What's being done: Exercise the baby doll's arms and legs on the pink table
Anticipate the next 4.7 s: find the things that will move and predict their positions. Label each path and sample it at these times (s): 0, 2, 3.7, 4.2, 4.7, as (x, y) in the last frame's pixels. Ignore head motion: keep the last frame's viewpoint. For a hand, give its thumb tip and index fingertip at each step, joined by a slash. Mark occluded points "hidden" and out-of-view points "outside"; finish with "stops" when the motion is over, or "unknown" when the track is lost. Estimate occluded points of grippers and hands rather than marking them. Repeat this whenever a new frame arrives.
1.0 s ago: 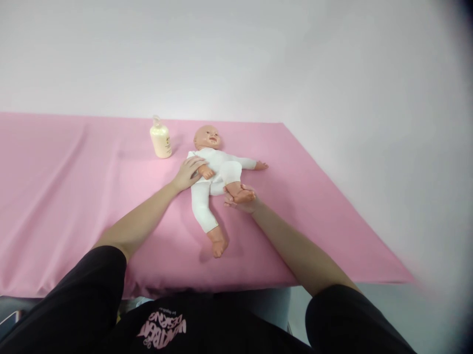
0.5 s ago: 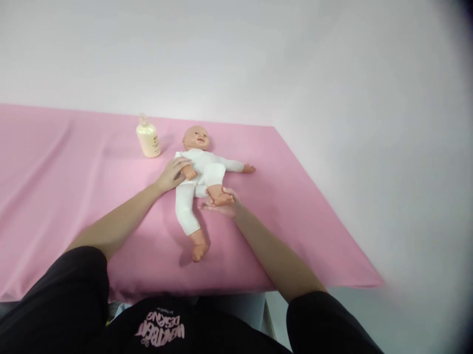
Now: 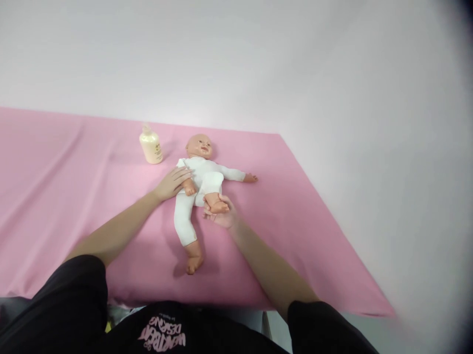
left hand: (186, 184)/(192, 176) (166, 162)/(167, 150) (182, 175)/(182, 162) (187, 182)/(191, 169) (157, 157)/(158, 150)
right hand: (214, 192)/(204, 200) (228, 245)/(208, 244) (237, 213)/(217, 218) (227, 189)/(214, 195) (227, 238)/(204, 240)

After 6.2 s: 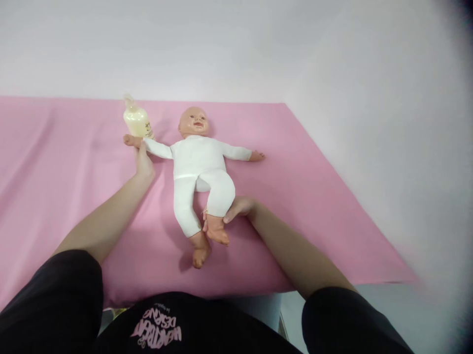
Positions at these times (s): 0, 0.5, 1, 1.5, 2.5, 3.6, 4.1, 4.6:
left hand: (165, 143)/(160, 128) (160, 143)/(157, 133) (185, 163)/(188, 151) unknown
right hand: (228, 225)/(205, 221) (236, 227)/(210, 218) (233, 171)/(218, 178) (231, 177)/(214, 182) (239, 230)/(213, 228) (236, 215)/(212, 216) (236, 230)/(212, 224) (236, 189)/(217, 194)

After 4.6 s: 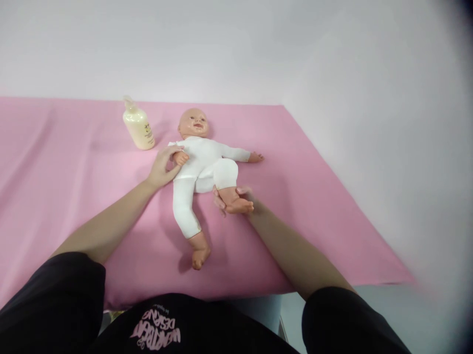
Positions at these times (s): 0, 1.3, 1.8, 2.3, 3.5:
left hand: (184, 166)/(182, 151) (151, 141)/(143, 134) (147, 140)/(145, 139) (174, 154)/(167, 140) (170, 152)/(161, 139)
right hand: (236, 190)/(217, 195) (230, 225)/(208, 225) unknown

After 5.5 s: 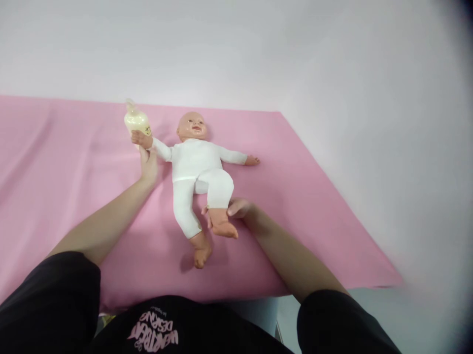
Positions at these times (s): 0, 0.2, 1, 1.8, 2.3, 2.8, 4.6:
right hand: (228, 214)/(203, 215) (231, 234)/(204, 232) (230, 180)/(215, 191) (227, 209)/(205, 214) (228, 238)/(203, 234) (244, 210)/(217, 212) (234, 225)/(209, 224)

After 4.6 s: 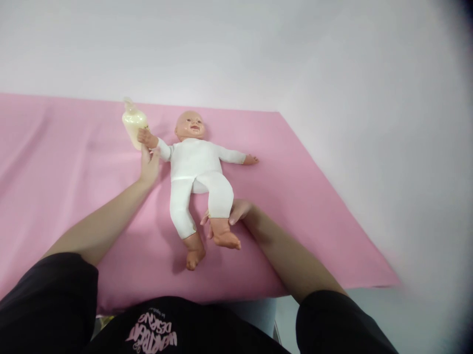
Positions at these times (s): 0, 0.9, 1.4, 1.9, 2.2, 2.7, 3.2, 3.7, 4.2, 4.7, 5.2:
left hand: (158, 148)/(151, 135) (168, 155)/(163, 140) (136, 143)/(137, 138) (177, 162)/(173, 148) (183, 170)/(186, 158) (183, 169)/(185, 156) (137, 143)/(140, 137) (159, 150)/(154, 136) (187, 173)/(188, 158) (159, 148)/(156, 139) unknown
right hand: (233, 226)/(208, 225) (224, 185)/(208, 190) (225, 232)/(201, 228) (233, 197)/(211, 201) (222, 176)/(212, 184) (218, 176)/(212, 184) (232, 238)/(207, 238) (238, 213)/(215, 225) (222, 170)/(212, 185) (225, 186)/(207, 199) (226, 228)/(202, 229)

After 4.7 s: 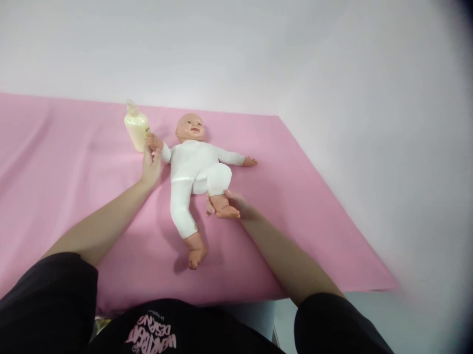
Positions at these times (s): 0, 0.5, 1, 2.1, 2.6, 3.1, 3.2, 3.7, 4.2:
right hand: (225, 188)/(206, 201) (225, 230)/(201, 230) (231, 241)/(197, 229) (217, 180)/(210, 185) (223, 212)/(201, 208) (223, 236)/(197, 225) (225, 236)/(197, 225) (231, 201)/(209, 205) (219, 179)/(213, 188)

